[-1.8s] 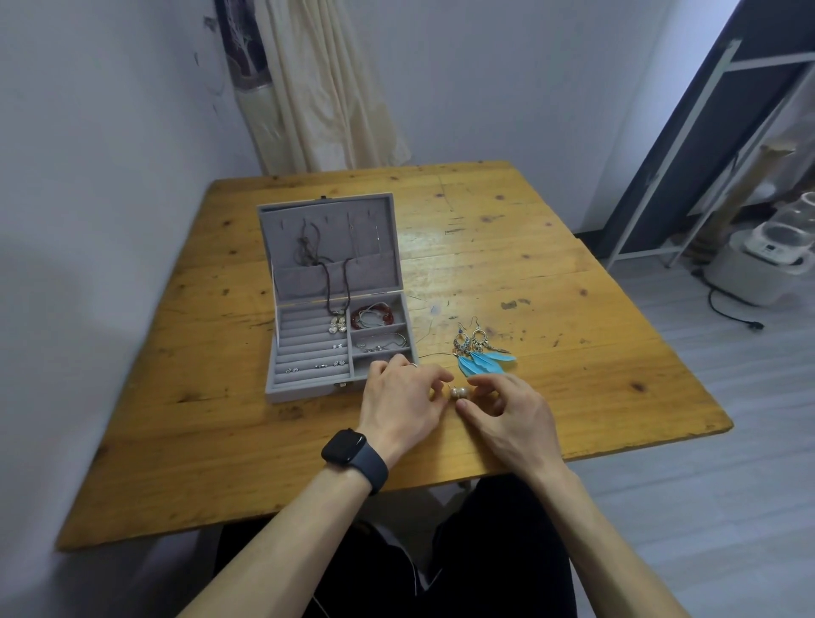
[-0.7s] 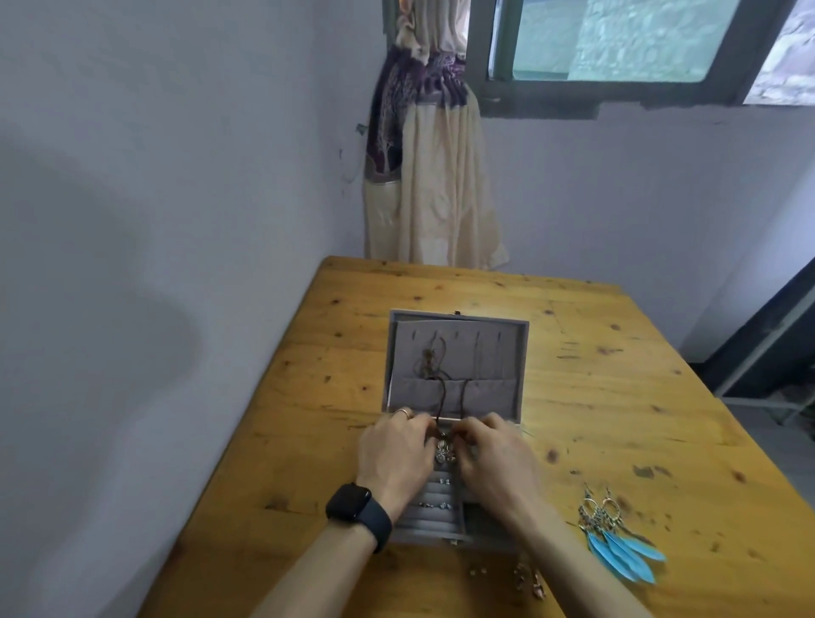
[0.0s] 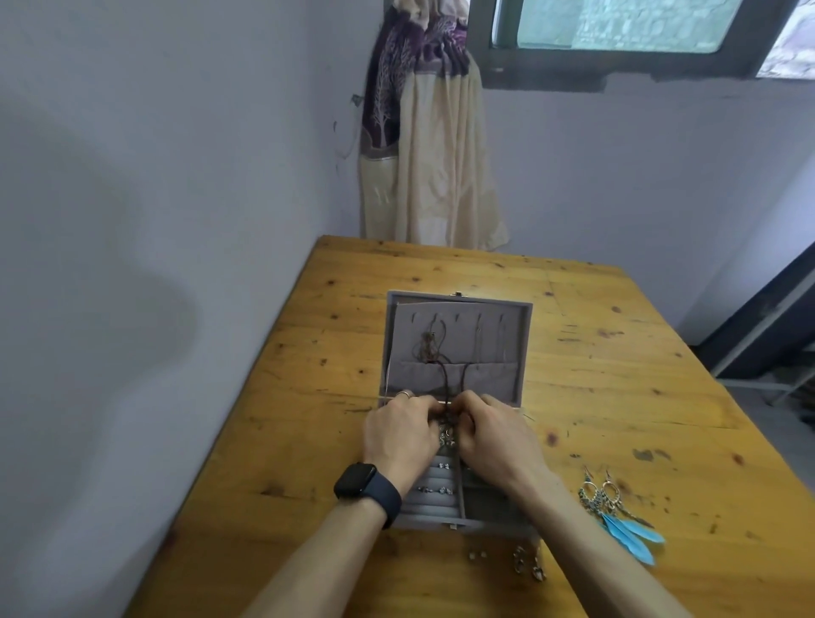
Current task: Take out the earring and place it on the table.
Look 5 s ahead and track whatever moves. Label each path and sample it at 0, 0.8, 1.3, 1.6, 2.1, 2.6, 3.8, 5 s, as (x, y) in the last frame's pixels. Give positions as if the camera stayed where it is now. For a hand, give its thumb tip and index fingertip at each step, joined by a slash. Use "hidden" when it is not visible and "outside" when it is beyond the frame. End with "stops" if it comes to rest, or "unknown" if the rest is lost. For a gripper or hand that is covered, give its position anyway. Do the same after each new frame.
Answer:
gold teardrop earring: (443, 435) (440, 437) (437, 436) (434, 435) outside outside (601, 617) hidden
gold teardrop earring: (451, 435) (450, 436) (447, 425) (464, 416) outside outside outside hidden
left hand: (437, 406)/(441, 393) (442, 410)/(440, 404) (421, 410)/(421, 407) (432, 430)/(435, 428) outside (599, 615)/(598, 613) outside/(597, 589) (442, 442)/(443, 424)
right hand: (457, 413)/(454, 405) (457, 415)/(454, 409) (448, 415)/(445, 412) (467, 399)/(468, 404) outside outside outside (483, 468)/(478, 448)

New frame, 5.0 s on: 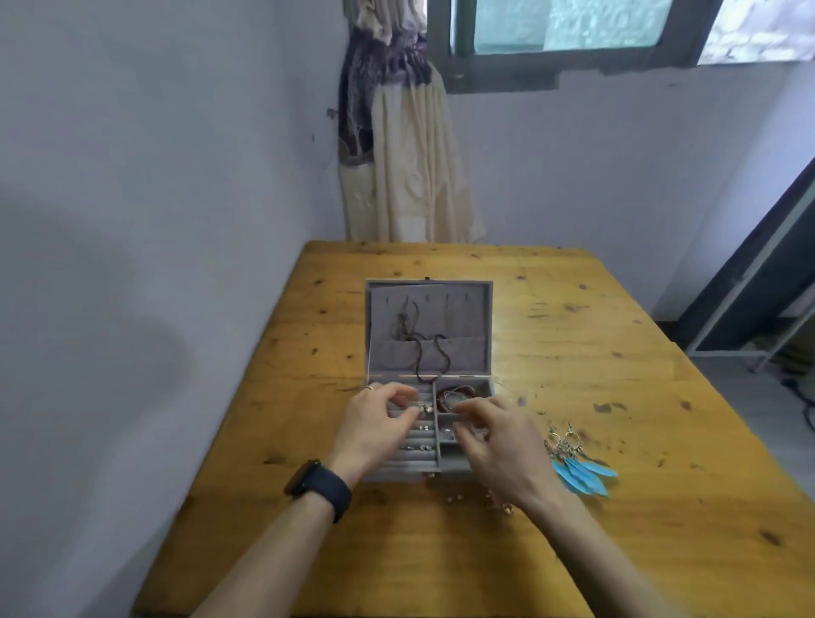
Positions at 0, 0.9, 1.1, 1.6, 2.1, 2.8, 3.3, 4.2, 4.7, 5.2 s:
round metallic earring: (420, 409) (423, 403) (448, 456) (494, 537) (498, 535) (503, 531) (503, 533) (504, 534) (504, 534) hidden
round metallic earring: (429, 409) (447, 403) (499, 451) (512, 540) (517, 533) (511, 532) (514, 536) (514, 538) (514, 538) hidden
small silver stud earring: (427, 428) (427, 428) (427, 428) (427, 428) (427, 428) (427, 428) (427, 428) (427, 428) (423, 429) (462, 428)
left hand: (417, 404)/(419, 390) (423, 401)/(423, 398) (449, 461)/(448, 452) (497, 538)/(492, 532) (506, 541)/(499, 519) (499, 529)/(496, 520) (503, 535)/(495, 525) (419, 415)/(417, 406) (415, 424)/(413, 413) (426, 422)/(428, 417)
right hand: (452, 421)/(448, 405) (448, 402)/(448, 402) (499, 459)/(499, 454) (514, 546)/(511, 538) (518, 543)/(517, 525) (512, 539)/(516, 522) (513, 546)/(518, 526) (437, 422)/(436, 414) (417, 423)/(419, 418) (457, 425)/(462, 431)

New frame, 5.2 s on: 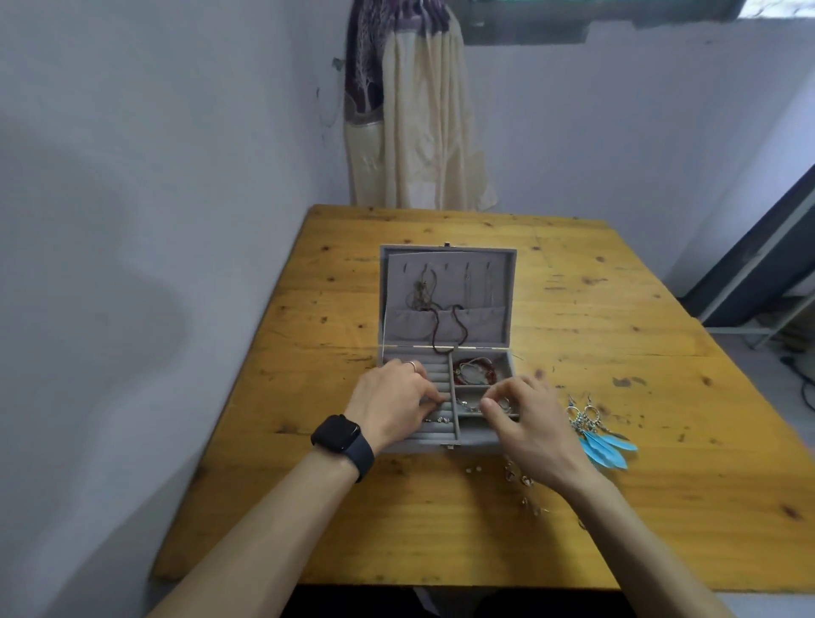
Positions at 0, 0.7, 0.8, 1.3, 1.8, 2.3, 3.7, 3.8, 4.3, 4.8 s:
small silver stud earring: (442, 400) (455, 445) (460, 486) (472, 504) (472, 512) (468, 507) hidden hidden (474, 507) (474, 507)
small silver stud earring: (483, 401) (502, 508) (488, 512) (480, 508) (482, 511) (481, 508) hidden hidden (480, 507) (480, 507)
left hand: (445, 395)/(446, 389) (453, 447)/(448, 444) (458, 488)/(453, 482) (472, 506)/(464, 497) (472, 510)/(465, 498) (467, 509)/(466, 501) (385, 424)/(390, 409) (378, 412)/(383, 395) (373, 413)/(383, 394) (388, 412)/(390, 403)
right hand: (480, 398)/(484, 404) (504, 517)/(509, 515) (490, 520)/(496, 519) (481, 517)/(487, 517) (483, 519)/(490, 512) (482, 518)/(486, 512) (453, 451)/(455, 440) (429, 432)/(431, 419) (386, 416)/(387, 409) (403, 413)/(409, 411)

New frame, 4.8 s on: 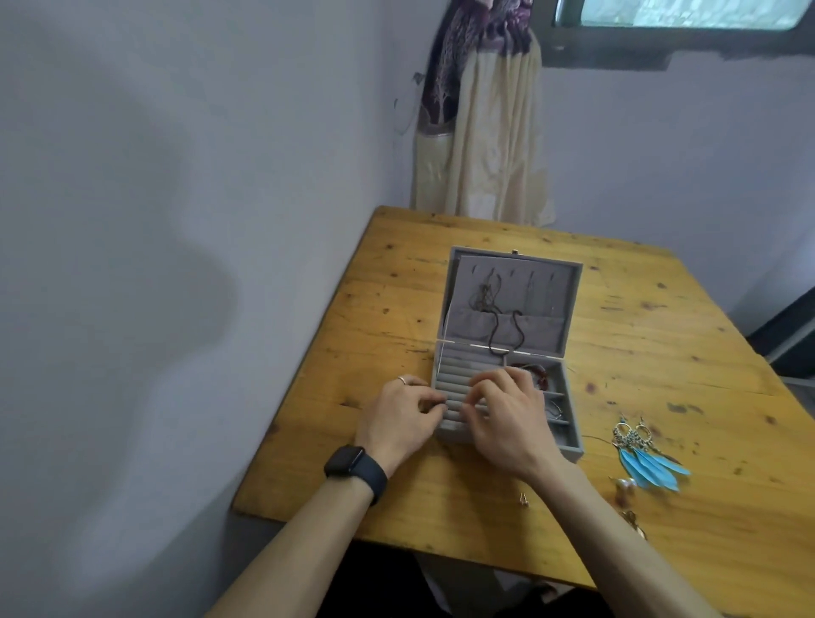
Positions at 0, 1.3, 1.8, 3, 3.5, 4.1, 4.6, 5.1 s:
small stud earring: (446, 404) (519, 523) stops
small stud earring: (463, 405) (535, 530) (530, 528) stops
small crystal stud earring: (487, 416) (487, 416) (487, 416) (487, 416) (483, 415) (478, 414) (525, 437) (602, 522)
left hand: (446, 399)/(446, 392) (518, 522)/(512, 518) (517, 522)/(512, 520) (509, 514)/(508, 497) (469, 406)/(470, 395) (463, 405)/(470, 393) (484, 407)/(479, 395) (474, 402)/(472, 410)
right hand: (460, 402)/(464, 401) (535, 535)/(542, 533) (532, 532)/(536, 530) (538, 528)/(538, 510) (485, 405)/(483, 397) (472, 409)/(473, 403) (521, 437)/(525, 438) (598, 529)/(604, 529)

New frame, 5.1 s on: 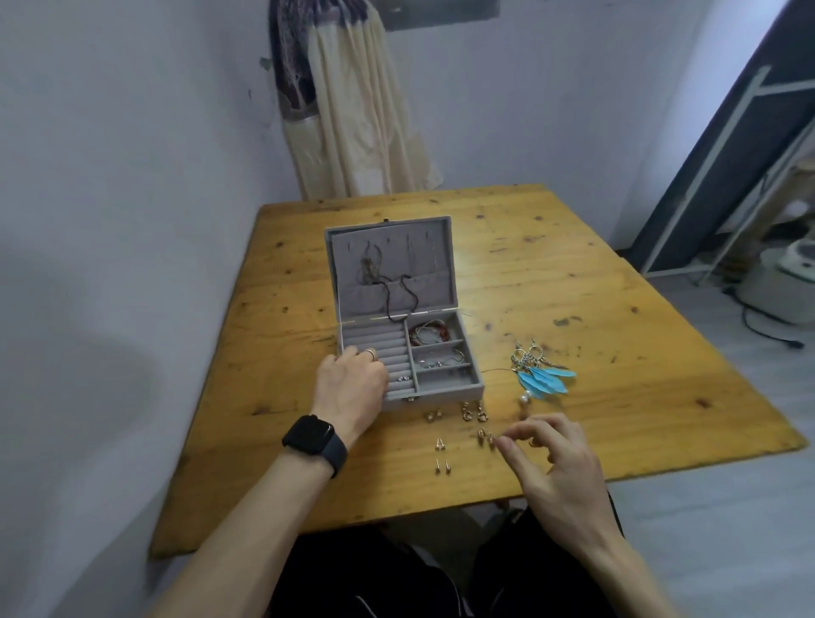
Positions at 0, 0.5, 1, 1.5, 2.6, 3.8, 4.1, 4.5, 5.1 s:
small crystal stud earring: (387, 380) (389, 380) (488, 464) stops
small crystal stud earring: (498, 440) (502, 451) (497, 465) stops
tiny stud earring: (400, 378) (400, 378) (400, 378) (400, 378) (400, 378) (402, 375) (403, 375) (404, 375) (525, 428)
tiny stud earring: (406, 377) (406, 377) (406, 377) (406, 377) (406, 377) (401, 378) (443, 389) (530, 441) (560, 452)
left hand: (378, 371)/(380, 379) (391, 376)/(387, 382) (488, 455)/(483, 456) (492, 458)/(485, 457) (479, 450)/(475, 442) (376, 365)/(380, 356) (390, 369)/(408, 356) (401, 371)/(406, 375) (528, 423)/(517, 418)
right hand: (497, 447)/(500, 445) (501, 459)/(503, 455) (499, 470)/(500, 465) (495, 468)/(495, 462) (498, 467)/(496, 453) (402, 375)/(403, 372) (444, 392)/(443, 394) (529, 447)/(528, 445) (561, 460)/(561, 455)

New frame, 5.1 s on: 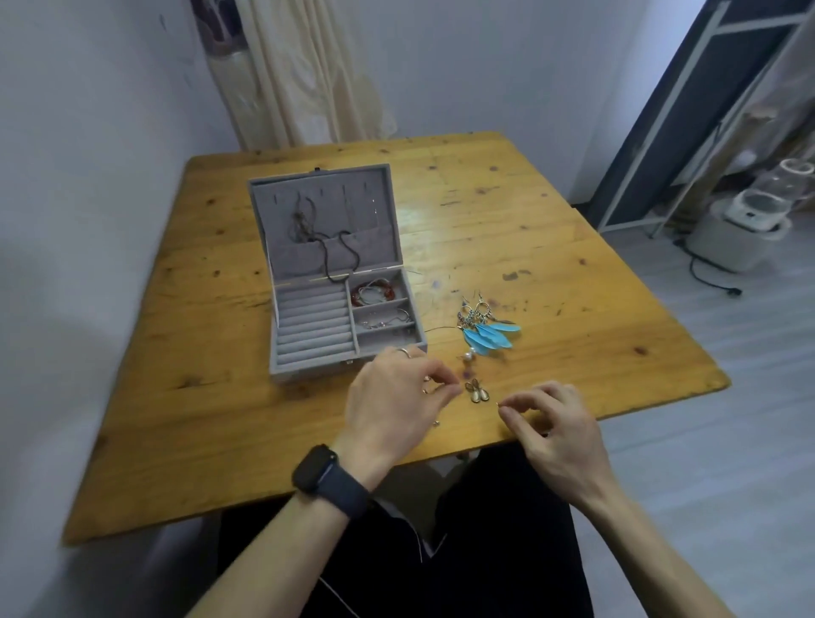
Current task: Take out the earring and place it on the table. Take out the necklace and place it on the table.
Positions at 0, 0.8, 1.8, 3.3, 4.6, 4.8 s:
tiny stud earring: (461, 386) (484, 414) (483, 416) (484, 419) hidden hidden
brown cord necklace: (316, 237) (316, 237) (316, 237) (316, 237) (309, 219) (309, 222)
left hand: (464, 380)/(455, 376) (490, 412)/(479, 405) (483, 409)/(474, 405) (416, 361)/(412, 350) (271, 216)/(261, 190) (268, 219)/(261, 193)
right hand: (501, 414)/(501, 410) (491, 416)/(487, 404) (490, 417)/(486, 405) (495, 402)/(490, 387) (304, 199)/(321, 215) (304, 203)/(316, 217)

